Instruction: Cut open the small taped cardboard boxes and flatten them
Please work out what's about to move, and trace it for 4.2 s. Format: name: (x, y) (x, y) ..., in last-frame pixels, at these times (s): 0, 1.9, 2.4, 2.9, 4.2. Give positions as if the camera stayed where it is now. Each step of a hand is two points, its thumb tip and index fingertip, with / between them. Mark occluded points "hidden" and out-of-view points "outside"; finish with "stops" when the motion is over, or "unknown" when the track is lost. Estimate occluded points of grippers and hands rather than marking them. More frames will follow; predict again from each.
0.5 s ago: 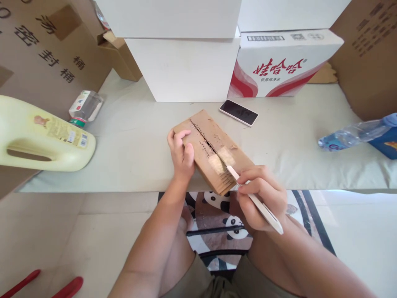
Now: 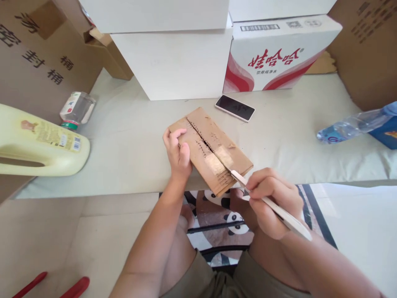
white utility knife: (270, 204) (254, 144) stops
small taped cardboard box: (211, 150) hidden (194, 138) (204, 141) (189, 145)
right hand: (254, 194)/(257, 205) (227, 163)/(223, 154) (247, 162)/(249, 129) (225, 165)/(223, 153) (252, 146)/(246, 148)

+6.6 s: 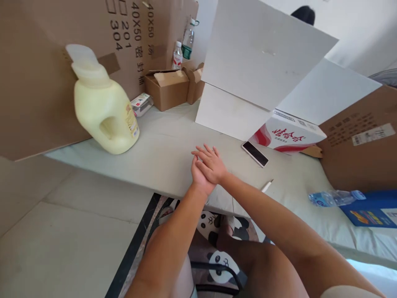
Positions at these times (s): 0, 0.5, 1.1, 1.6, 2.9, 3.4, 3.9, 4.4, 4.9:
white utility knife: (267, 186) (267, 186) (267, 186) (267, 186) (267, 186) (267, 186) (272, 180) (299, 179) (275, 185)
small taped cardboard box: (167, 89) (167, 89) (179, 96) (240, 174) (222, 161) (218, 172) (227, 181) (239, 187) (236, 187)
left hand: (194, 152)/(207, 144) (174, 151)/(181, 141) (157, 148)/(163, 145) (205, 155)/(206, 150) (233, 181)/(224, 184) (224, 155)/(216, 146) (229, 163)/(227, 155) (247, 174)/(244, 167) (248, 175)/(244, 168)
right hand: (196, 159)/(190, 153) (178, 127)/(178, 122) (167, 102)/(174, 90) (255, 180)/(267, 169) (277, 181)/(270, 176) (269, 183)/(262, 181) (276, 188)/(269, 182) (296, 183)/(299, 185) (272, 181)/(273, 180)

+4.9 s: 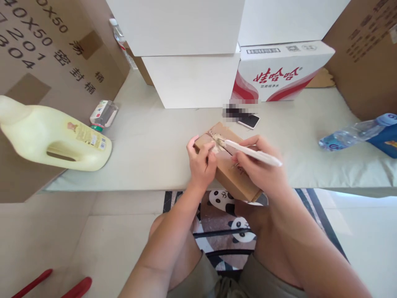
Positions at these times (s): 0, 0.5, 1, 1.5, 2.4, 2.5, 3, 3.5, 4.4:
white utility knife: (249, 152) (243, 149) (243, 152) (236, 154) (269, 153) (243, 151) (243, 156) (240, 157) (255, 159)
left hand: (213, 153)/(214, 144) (213, 151)/(214, 143) (213, 152)/(214, 144) (214, 152)/(214, 145) (213, 153)/(213, 144) (213, 152)/(213, 144) (213, 152)/(214, 145) (214, 152)/(213, 145) (211, 150)/(201, 135)
right hand: (236, 152)/(240, 150) (233, 148)/(227, 140) (237, 148)/(225, 143) (234, 153)/(223, 148) (257, 148)/(242, 149) (238, 148)/(227, 148) (237, 152)/(225, 150) (232, 155)/(222, 153) (247, 155)/(234, 156)

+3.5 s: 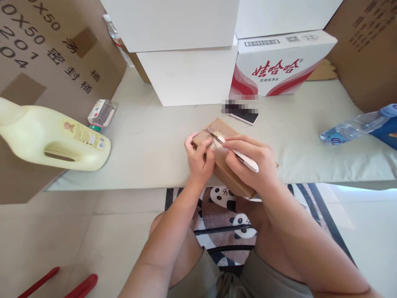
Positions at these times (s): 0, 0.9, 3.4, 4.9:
white utility knife: (237, 153) (253, 154) hidden hidden
small taped cardboard box: (227, 159) (228, 158) (216, 139) (206, 151)
left hand: (211, 149)/(211, 142) (208, 147)/(198, 132) (185, 143)/(178, 128) (173, 136)/(176, 144)
right hand: (229, 151)/(219, 150) (244, 150)/(231, 152) (254, 140)/(239, 135) (252, 151)/(246, 155)

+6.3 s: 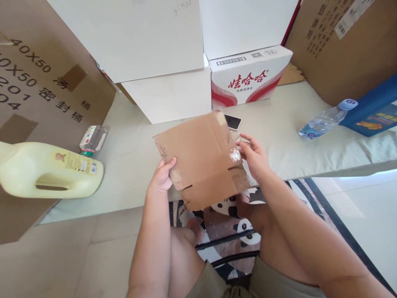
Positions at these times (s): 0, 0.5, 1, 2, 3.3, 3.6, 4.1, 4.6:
small taped cardboard box: (202, 161) (190, 147) (193, 150) outside (279, 82) stops
small taped cardboard box: (126, 94) (126, 94) (126, 94) (126, 94) (126, 94) (126, 94) (118, 100) (120, 129)
left hand: (178, 157)/(176, 153) (162, 152)/(165, 148) (165, 150)/(166, 148) (165, 151)/(175, 151) unknown
right hand: (239, 143)/(239, 136) (228, 149)/(227, 149) (219, 160)/(224, 166) (384, 56)/(387, 58) unknown

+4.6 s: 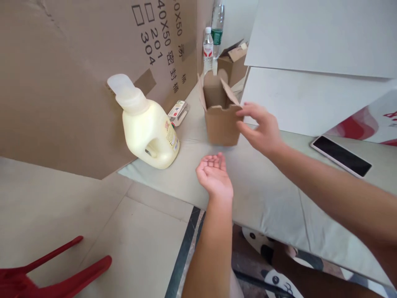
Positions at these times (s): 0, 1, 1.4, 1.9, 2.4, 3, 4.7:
white utility knife: (366, 199) (366, 199) (366, 199) (366, 199) (366, 199) (366, 199) outside
small taped cardboard box: (221, 112) (337, 189) (332, 196) (297, 163) (342, 168) (318, 203) (312, 186)
left hand: (202, 162)/(208, 160) (280, 163)/(274, 169) (288, 165)/(286, 156) (240, 154)/(246, 148) (278, 164)/(276, 172) (291, 168)/(265, 144) (282, 162)/(274, 154)
right hand: (238, 122)/(233, 117) outside outside/(370, 217) (377, 200)/(360, 176) outside (377, 215)/(344, 190) outside

